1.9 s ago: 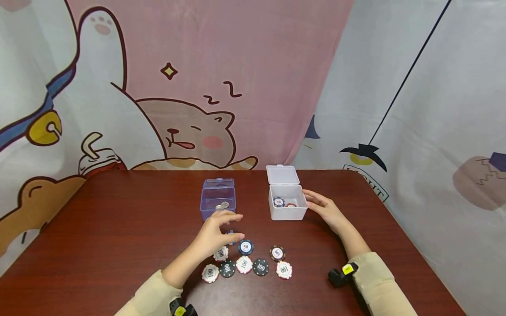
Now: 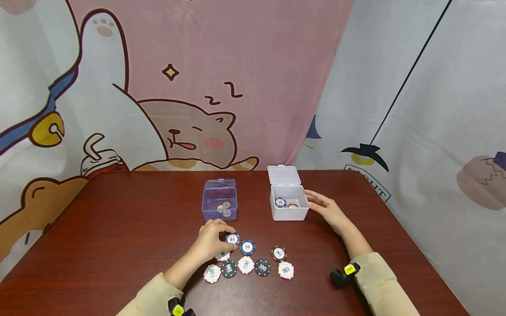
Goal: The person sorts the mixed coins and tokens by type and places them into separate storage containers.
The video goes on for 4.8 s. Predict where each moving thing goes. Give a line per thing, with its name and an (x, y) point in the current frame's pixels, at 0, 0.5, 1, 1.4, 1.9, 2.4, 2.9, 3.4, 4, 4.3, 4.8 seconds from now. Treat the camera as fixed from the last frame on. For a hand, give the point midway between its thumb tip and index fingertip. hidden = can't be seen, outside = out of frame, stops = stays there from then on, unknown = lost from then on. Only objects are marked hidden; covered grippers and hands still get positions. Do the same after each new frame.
dark blue 10 poker chip: (232, 239) (233, 238) (239, 236) (247, 232) (259, 227) (268, 218) (275, 204) (280, 195) stops
left hand: (242, 241) (242, 240) (247, 237) (256, 234) (268, 228) (277, 219) (284, 204) (290, 195) stops

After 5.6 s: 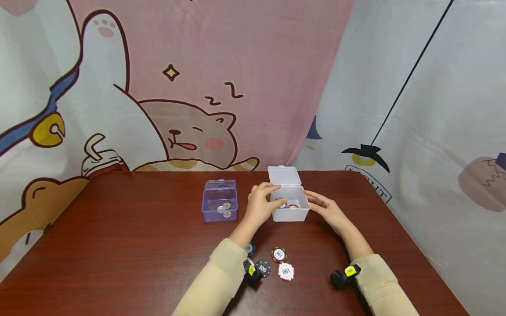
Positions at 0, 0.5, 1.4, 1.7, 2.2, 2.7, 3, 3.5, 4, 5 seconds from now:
brown-rimmed poker chip: (279, 255) (279, 255) (279, 255) (279, 255) (279, 255) (279, 254) (279, 254) (279, 255) (279, 255) (279, 237)
left hand: (289, 193) (288, 198) (289, 226) (289, 236) (288, 251) (287, 255) (287, 257) (287, 258) (286, 258) (286, 240)

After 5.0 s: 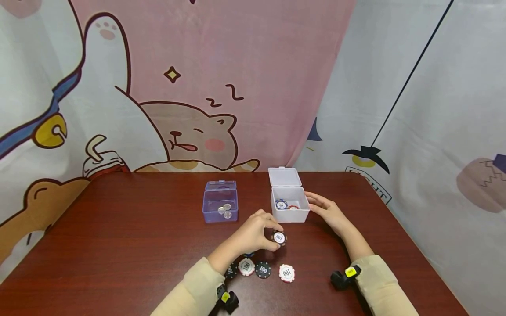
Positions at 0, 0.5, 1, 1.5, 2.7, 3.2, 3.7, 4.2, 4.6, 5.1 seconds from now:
brown-rimmed poker chip: (279, 238) (282, 225) (281, 208) (282, 197) (281, 196) hidden hidden hidden (280, 206) (280, 206)
left hand: (287, 240) (289, 227) (289, 210) (291, 198) (289, 197) (289, 195) (291, 198) (294, 213) (297, 226) (297, 247)

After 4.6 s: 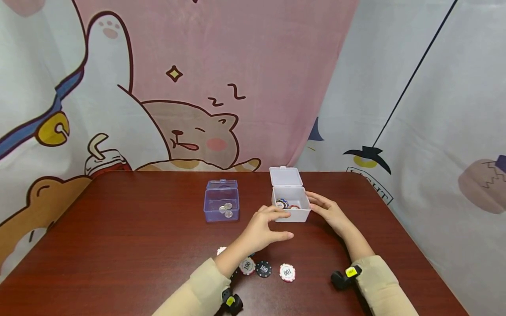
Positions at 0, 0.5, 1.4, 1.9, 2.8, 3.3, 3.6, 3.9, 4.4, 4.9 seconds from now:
white 100 poker chip with red edge marks: (288, 272) (288, 272) (287, 273) (287, 273) (287, 275) (290, 270) (289, 259) (289, 251) (287, 233) (283, 212)
left hand: (298, 226) (298, 247) (298, 275) (296, 277) (297, 280) (299, 273) (298, 261) (299, 253) (296, 235) (291, 213)

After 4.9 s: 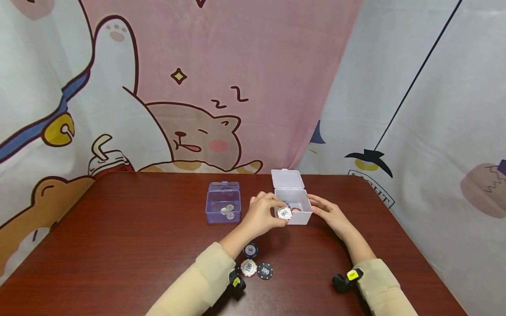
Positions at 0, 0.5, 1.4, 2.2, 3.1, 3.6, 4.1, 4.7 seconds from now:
white 100 poker chip with red edge marks: (285, 213) (282, 198) (282, 196) hidden (282, 205) stops
left hand: (293, 215) (291, 198) (290, 195) (291, 194) (285, 201) (274, 215) (260, 228) (239, 240)

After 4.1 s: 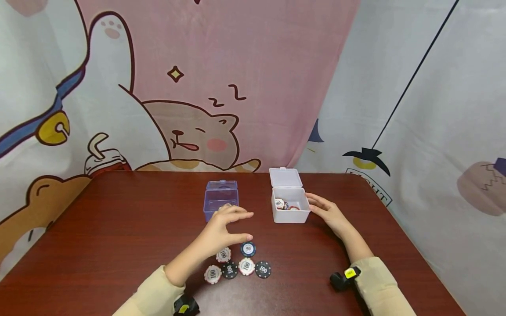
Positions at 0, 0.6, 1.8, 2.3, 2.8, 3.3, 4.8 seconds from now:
white 100 poker chip with red edge marks: (224, 255) (224, 255) (224, 255) (224, 255) (224, 255) (225, 254) (267, 232)
left hand: (258, 227) (237, 239) (231, 257) (232, 258) (232, 258) (233, 256) (274, 234)

